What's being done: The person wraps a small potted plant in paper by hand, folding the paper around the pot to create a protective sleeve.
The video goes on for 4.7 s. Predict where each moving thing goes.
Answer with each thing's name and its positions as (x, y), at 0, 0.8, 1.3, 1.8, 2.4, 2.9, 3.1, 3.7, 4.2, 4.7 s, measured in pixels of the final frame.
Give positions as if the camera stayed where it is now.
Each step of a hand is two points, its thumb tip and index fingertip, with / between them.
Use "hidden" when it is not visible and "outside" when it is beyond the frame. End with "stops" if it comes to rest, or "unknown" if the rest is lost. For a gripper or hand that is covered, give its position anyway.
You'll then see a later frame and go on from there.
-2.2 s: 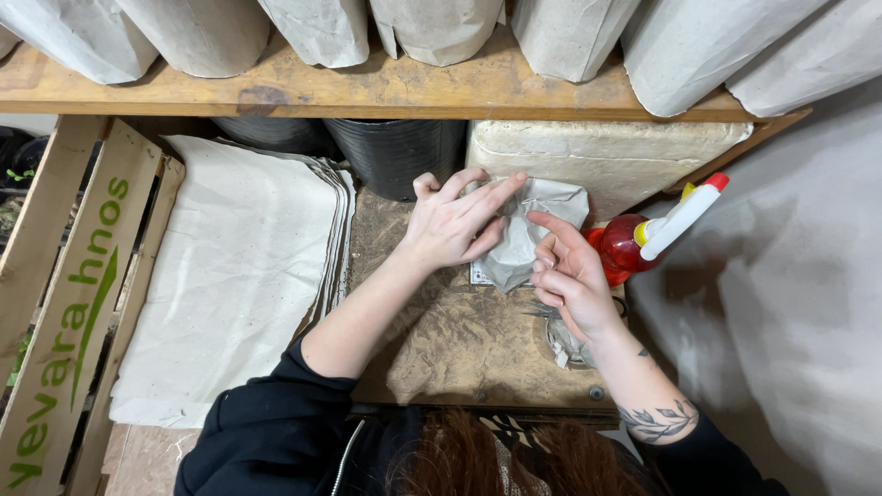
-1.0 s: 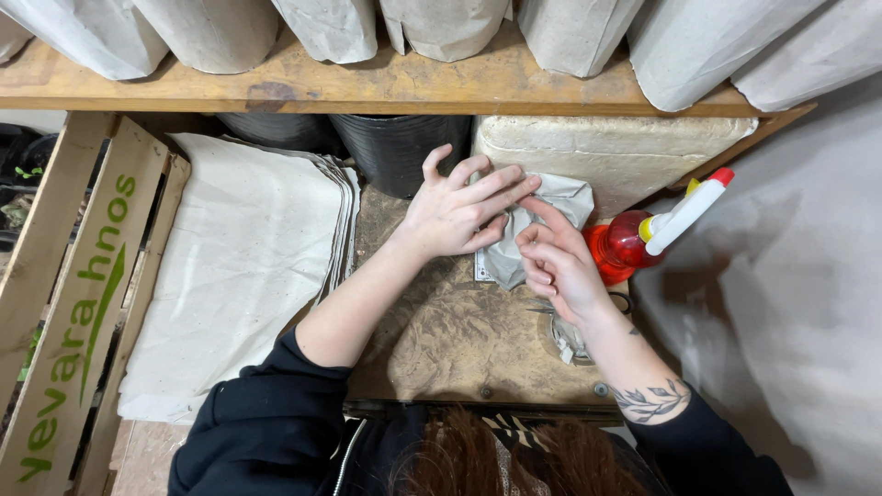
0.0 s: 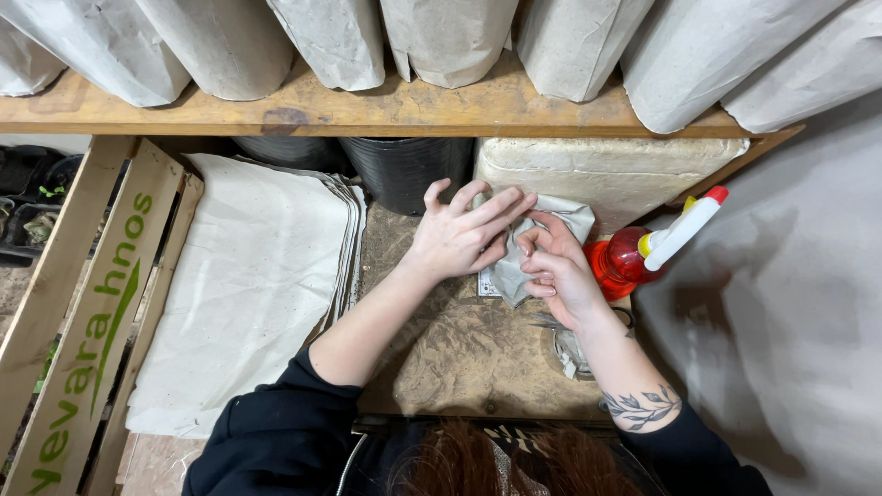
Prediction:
paper-wrapped plant package: (539, 242) (533, 246) (528, 236) (527, 235) (507, 236) (375, 286) (257, 343) outside outside outside
left hand: (502, 232)/(530, 199) (508, 250)/(527, 197) (512, 279)/(492, 226) (501, 280)/(474, 221) (489, 290)/(478, 227) (374, 352)/(357, 279) (267, 413)/(241, 329) outside outside outside
right hand: (524, 264)/(522, 212) (555, 265)/(529, 221) (533, 287)/(568, 243) (514, 285)/(551, 237) (499, 289)/(530, 243) (373, 375)/(413, 280) (286, 434)/(309, 336) outside outside outside

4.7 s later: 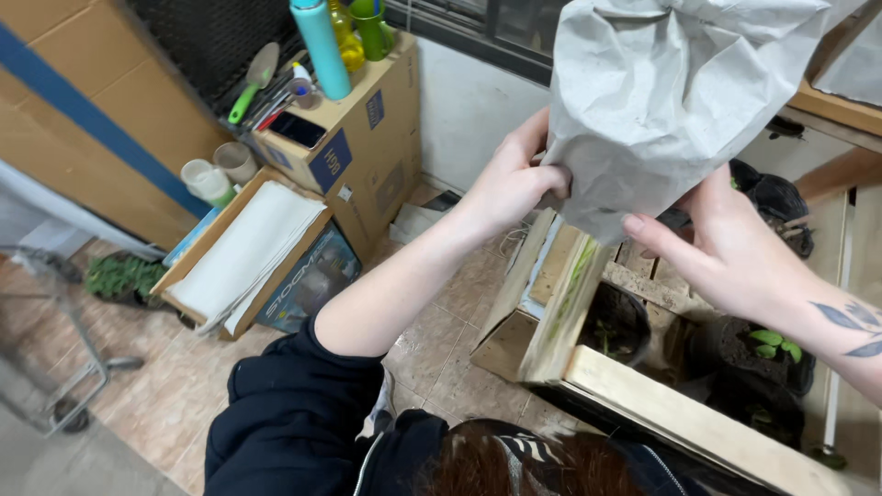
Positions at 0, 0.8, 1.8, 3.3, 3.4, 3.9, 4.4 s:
paper-wrapped plant package: (668, 103) (615, 21) outside outside outside outside hidden
left hand: (559, 189)/(586, 133) (534, 80)/(582, 55) outside outside outside (610, 61)/(611, 57) (438, 368)/(439, 361)
right hand: (629, 223)/(665, 134) (570, 94)/(630, 64) outside outside outside unknown

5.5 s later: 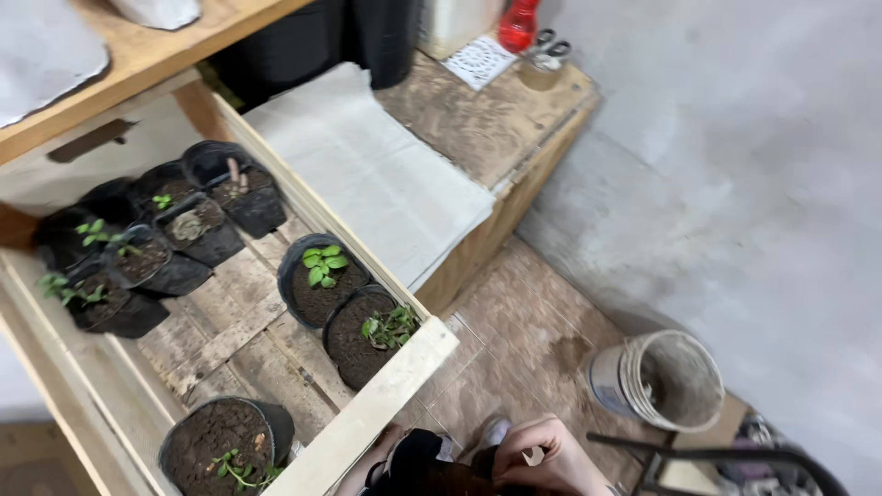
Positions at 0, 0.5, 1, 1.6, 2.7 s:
sheet of grey wrapping paper: (369, 179) (369, 179) (380, 161) (480, 117) (388, 134)
right hand: (489, 478)/(499, 478) (583, 302)/(585, 300) (579, 247)/(581, 244) (533, 133)/(519, 110) (447, 120)/(445, 117)

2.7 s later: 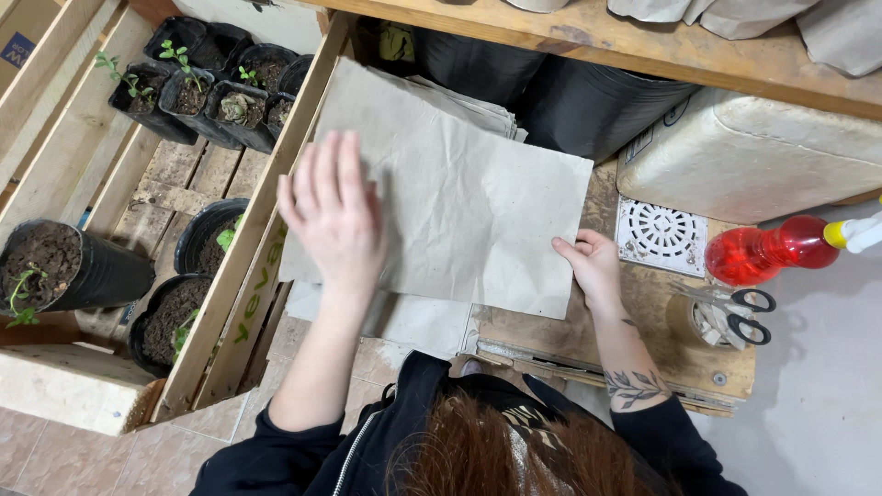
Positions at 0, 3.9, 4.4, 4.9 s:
sheet of grey wrapping paper: (438, 200) (432, 223) stops
left hand: (376, 182)/(359, 140) (454, 301)/(446, 273) (333, 395)/(323, 393) outside

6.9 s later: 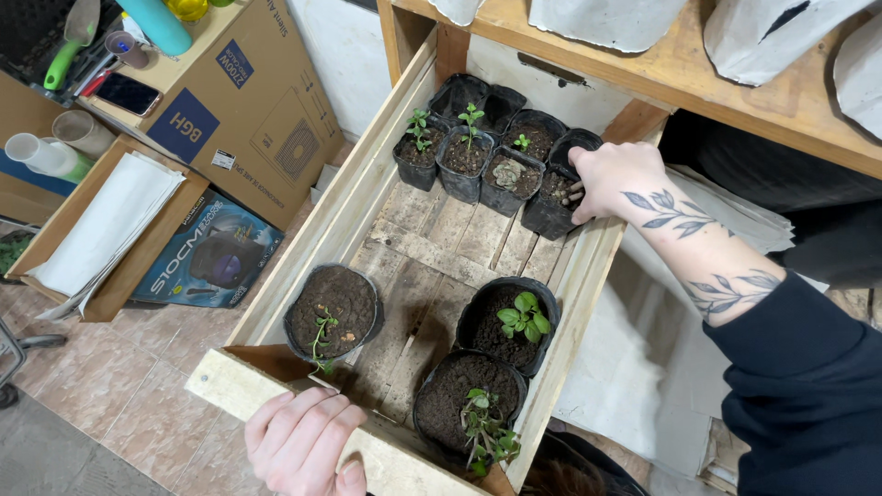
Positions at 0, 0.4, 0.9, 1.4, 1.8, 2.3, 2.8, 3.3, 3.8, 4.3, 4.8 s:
small black pot with finger-shaped succulent: (555, 203) (552, 204) (553, 206) (550, 206) (547, 208) (548, 218) (552, 224) (547, 213) (778, 239) outside (868, 482)
left hand: (350, 469)/(364, 417) (351, 467)/(366, 415) (350, 465)/(368, 416) (353, 467)/(368, 415) (351, 467)/(366, 418) (349, 475)/(367, 425) (352, 471)/(364, 420) (352, 448)/(362, 412) (358, 461)/(369, 412) (340, 461)/(349, 411) (641, 412)/(618, 389)
right hand: (571, 224)/(580, 165) (561, 231)/(568, 143) (560, 232)/(578, 169) (559, 241)/(573, 185) (553, 243)/(555, 174) (559, 238)/(570, 204) (554, 246)/(568, 205) (559, 244)/(566, 192) (786, 297)/(801, 191) outside outside/(865, 436)

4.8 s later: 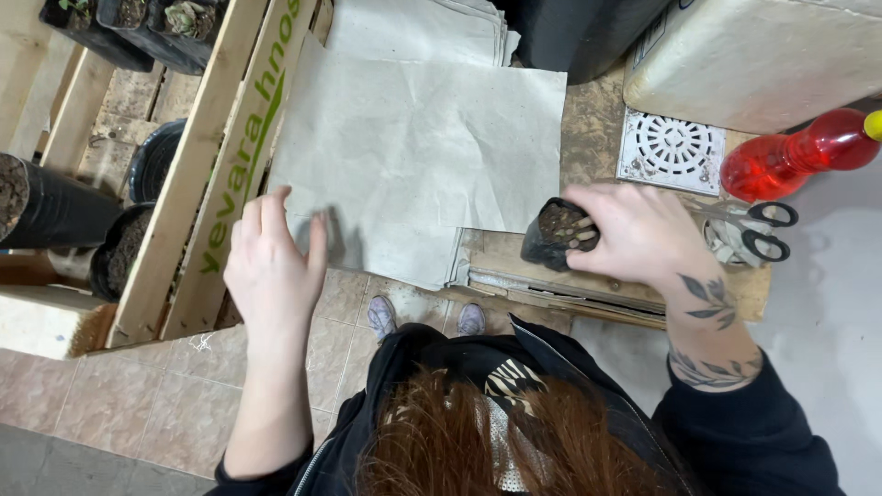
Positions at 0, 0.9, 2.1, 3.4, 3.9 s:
sheet of grey wrapping paper: (420, 145) (420, 145) (416, 107) (425, 185) (553, 200)
left hand: (314, 213)/(280, 194) (302, 176)/(260, 144) (280, 182)/(279, 182) (353, 335)/(351, 342) (416, 404)/(409, 389)
right hand: (572, 251)/(564, 194) (583, 189)/(574, 178) (551, 195)/(561, 188) (586, 242)/(588, 235) (581, 254)/(586, 246)

